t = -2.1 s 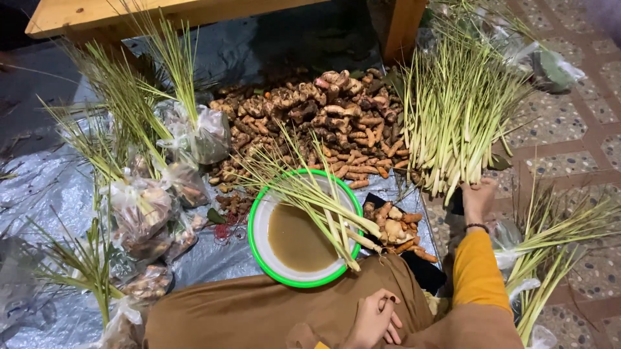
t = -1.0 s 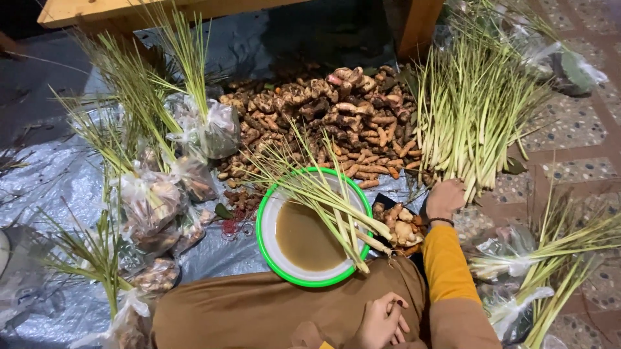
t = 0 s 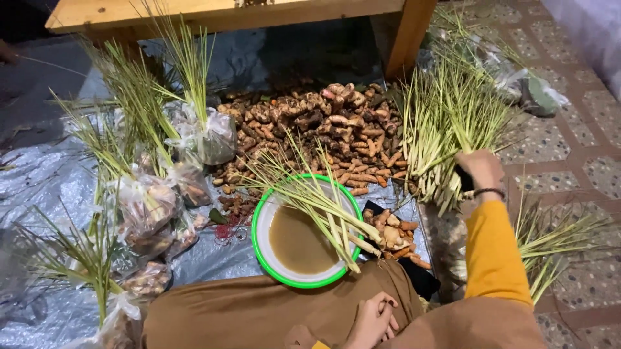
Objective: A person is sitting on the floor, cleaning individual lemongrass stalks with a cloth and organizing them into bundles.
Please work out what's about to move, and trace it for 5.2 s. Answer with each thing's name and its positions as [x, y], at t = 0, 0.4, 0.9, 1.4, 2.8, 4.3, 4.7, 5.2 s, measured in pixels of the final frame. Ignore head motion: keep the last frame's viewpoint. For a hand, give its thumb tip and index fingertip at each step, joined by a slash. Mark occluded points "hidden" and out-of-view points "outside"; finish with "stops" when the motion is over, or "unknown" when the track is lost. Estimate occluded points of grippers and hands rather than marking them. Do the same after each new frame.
black cloth: [465, 178] [503, 148] [567, 119] [514, 235] [347, 160] [464, 232] [331, 331] [314, 343]
small bunch of lemongrass stalks: [448, 147] [478, 100] [518, 60] [454, 119] [191, 266] [204, 270] [203, 290] [219, 272]
single lemongrass stalk: hidden hidden hidden [336, 143] [353, 120] hidden hidden hidden
left hand: [387, 307]/[396, 310] [390, 311]/[398, 313] [390, 314]/[397, 315] [392, 300]/[406, 303] [233, 275]/[238, 279] [249, 287]/[263, 284] [261, 314]/[283, 282] [273, 316]/[300, 310]
right hand: [458, 156]/[465, 167] [490, 110]/[512, 137] [559, 80]/[587, 94] [502, 189]/[494, 200] [345, 142]/[338, 139] [471, 212]/[459, 210] [353, 295]/[332, 294] [300, 337]/[308, 325]

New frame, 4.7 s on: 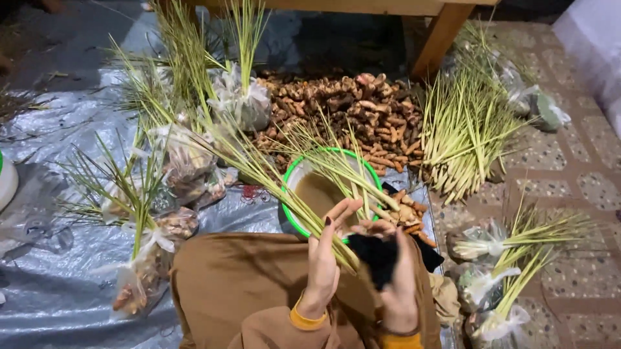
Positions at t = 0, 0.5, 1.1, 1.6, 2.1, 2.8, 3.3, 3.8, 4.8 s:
black cloth: [375, 256] [355, 268] [398, 256] [361, 260] [397, 253] [393, 258] [407, 256] [386, 254] [405, 260]
small bunch of lemongrass stalks: [286, 199] [289, 195] [298, 213] [275, 214] [292, 222] [298, 240] [297, 261] [293, 269] [308, 294]
left hand: [333, 222]/[351, 202] [340, 228]/[361, 226] [340, 234]/[359, 247] [345, 239]/[348, 243] [334, 238]/[352, 243] [364, 256]/[360, 254] [366, 266]/[361, 263] [363, 269]/[357, 265] [375, 274]/[368, 269]
right hand: [396, 230]/[379, 228] [343, 262]/[351, 254] [429, 244]/[406, 240] [350, 269]/[356, 244] [384, 258]/[387, 240] [379, 254]/[393, 240] [425, 247]/[403, 237] [370, 265]/[378, 234] [396, 257]/[403, 240]

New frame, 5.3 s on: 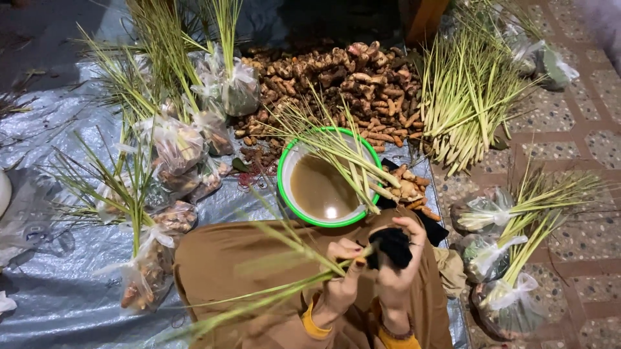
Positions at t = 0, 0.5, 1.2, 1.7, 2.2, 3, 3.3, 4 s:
black cloth: [390, 247] [380, 244] [364, 243] [367, 248] [409, 246] [386, 247] [398, 254] [434, 244]
small bunch of lemongrass stalks: [296, 276] [288, 246] [304, 203] [332, 216] [358, 208] [347, 211] [357, 210] [376, 215]
left hand: [365, 260]/[359, 255] [354, 248]/[350, 244] [336, 232]/[341, 238] [346, 244]/[351, 238] [367, 249]/[372, 248] [362, 247]/[357, 264] [365, 252]/[365, 258] [389, 261]/[389, 283]
right hand: [376, 243]/[394, 223] [369, 246]/[381, 219] [369, 243]/[360, 215] [344, 250]/[346, 220] [400, 231]/[404, 218] [362, 254]/[359, 226] [373, 244]/[369, 242] [428, 236]/[433, 233]

